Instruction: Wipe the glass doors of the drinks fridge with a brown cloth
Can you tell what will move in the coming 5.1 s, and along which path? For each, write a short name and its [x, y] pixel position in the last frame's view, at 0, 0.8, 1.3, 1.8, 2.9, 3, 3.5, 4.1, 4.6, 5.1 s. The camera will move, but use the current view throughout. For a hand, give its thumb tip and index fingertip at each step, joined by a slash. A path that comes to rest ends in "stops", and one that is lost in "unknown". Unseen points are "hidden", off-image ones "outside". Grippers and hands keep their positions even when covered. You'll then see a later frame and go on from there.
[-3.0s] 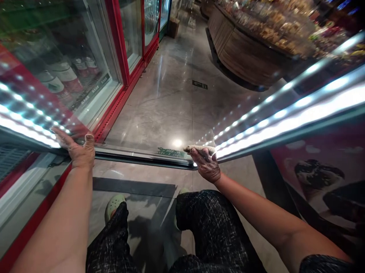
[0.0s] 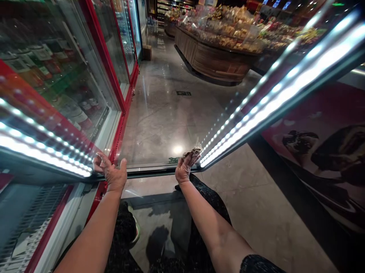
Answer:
brown cloth: [192, 155] [169, 155] [153, 158] [141, 163] [105, 160] [113, 167] [90, 165] [68, 154] [96, 157] [113, 153]
right hand: [183, 157]/[195, 149] [175, 160]/[163, 157] [160, 164]/[145, 162] [148, 169]/[131, 167] [114, 173]/[97, 168] [114, 175]/[101, 173] [92, 175]/[80, 171] [73, 168]/[57, 165] [95, 168]/[80, 165] [126, 165]/[106, 162]

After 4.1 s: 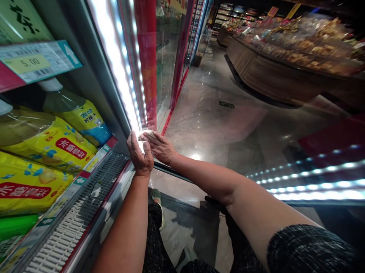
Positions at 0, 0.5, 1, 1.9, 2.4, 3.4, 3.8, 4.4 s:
brown cloth: [148, 136] [168, 145] [185, 146] [227, 158] [245, 170] [283, 186] [304, 187] [364, 174]
left hand: [145, 143]/[135, 130] [155, 141]/[147, 128] [166, 142]/[150, 128] [183, 149]/[154, 128] unknown
right hand: [149, 148]/[140, 141] [165, 154]/[155, 148] [191, 161]/[180, 153] [227, 171]/[215, 164] [243, 182]/[230, 172] [261, 186]/[290, 185] [279, 187]/[316, 187] [306, 178]/[361, 176]

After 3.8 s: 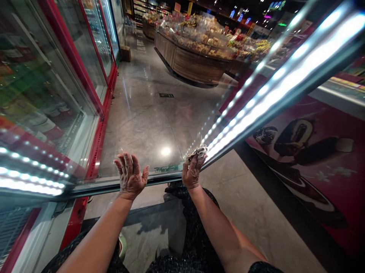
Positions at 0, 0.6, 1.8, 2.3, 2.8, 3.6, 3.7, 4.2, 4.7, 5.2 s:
brown cloth: [197, 154] [213, 132] [161, 145] [148, 131] [116, 132] [52, 134] [55, 150] [22, 164] outside outside
left hand: [147, 167]/[132, 150] [136, 161]/[122, 144] unknown
right hand: [187, 161]/[200, 151] [194, 147]/[210, 134] [162, 153]/[146, 150] [147, 151]/[127, 143] [122, 154]/[93, 148] [68, 160]/[32, 155] [69, 167]/[41, 164] [32, 176]/outside outside outside

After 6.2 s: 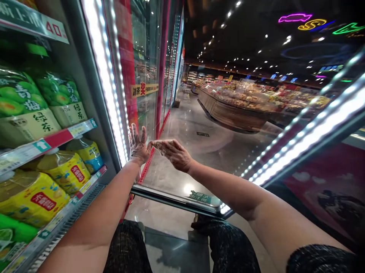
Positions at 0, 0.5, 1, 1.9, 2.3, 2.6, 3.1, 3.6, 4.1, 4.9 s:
brown cloth: [163, 146] [179, 154] [207, 152] [261, 146] [254, 191] [292, 146] [270, 150] [235, 157] [222, 150] [195, 144]
left hand: [152, 141]/[144, 126] [160, 148]/[153, 133] [175, 158]/[175, 143] [189, 159]/[191, 143] [190, 159]/[194, 144] [190, 159]/[195, 146] [189, 161]/[195, 148] [189, 163]/[195, 149] [172, 151]/[170, 134] [158, 151]/[157, 136]
right hand: [169, 152]/[156, 145] [185, 160]/[172, 154] [212, 163]/[201, 155] [257, 158]/[248, 147] [257, 196]/[248, 185] [278, 160]/[281, 147] [260, 160]/[262, 146] [239, 163]/[230, 153] [227, 157]/[215, 150] [201, 151]/[188, 144]

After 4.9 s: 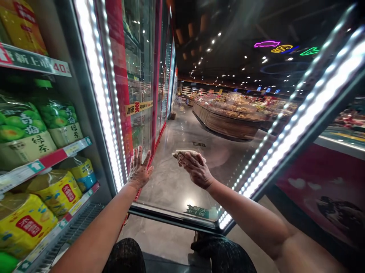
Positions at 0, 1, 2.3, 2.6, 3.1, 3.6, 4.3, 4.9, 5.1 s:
brown cloth: [185, 156] [151, 139] [120, 123] [119, 99] [139, 115] [160, 139] [199, 115] [217, 148] [229, 138]
left hand: [151, 165]/[150, 150] [133, 163]/[130, 147] [114, 140]/[108, 122] [112, 129]/[110, 109] [116, 134]/[117, 114] [133, 130]/[128, 110] [156, 131]/[144, 109] [161, 138]/[147, 108] [161, 138]/[147, 107]
right hand: [191, 163]/[179, 156] [153, 152]/[140, 144] [118, 131]/[102, 126] [122, 114]/[103, 105] [142, 128]/[127, 122] [164, 146]/[148, 143] [198, 133]/[185, 121] [218, 159]/[206, 152] [231, 150]/[218, 145]

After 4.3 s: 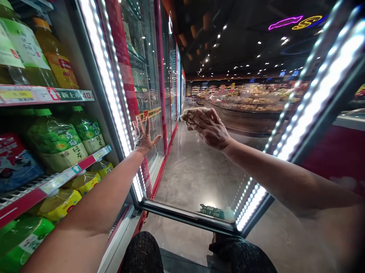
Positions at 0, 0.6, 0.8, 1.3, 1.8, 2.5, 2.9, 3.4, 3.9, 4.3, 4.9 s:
brown cloth: [197, 117] [219, 146] [231, 136] [257, 133] [279, 110] [229, 125] [212, 128] [198, 108] [179, 103] [167, 103] [143, 126]
left hand: [162, 135]/[150, 117] [167, 141]/[152, 116] [167, 141]/[152, 115] [167, 142]/[152, 115] [168, 141]/[152, 118] [167, 143]/[153, 118] [166, 144]/[152, 120] [163, 144]/[154, 122] [155, 142]/[154, 128] [147, 140]/[148, 127] [128, 131]/[127, 117]
right hand: [199, 133]/[184, 124] [222, 157]/[208, 151] [234, 147]/[220, 143] [254, 147]/[244, 136] [255, 130]/[262, 112] [231, 135]/[218, 127] [215, 135]/[200, 129] [200, 122]/[186, 115] [182, 118]/[166, 110] [167, 116]/[152, 107] [144, 130]/[130, 131]

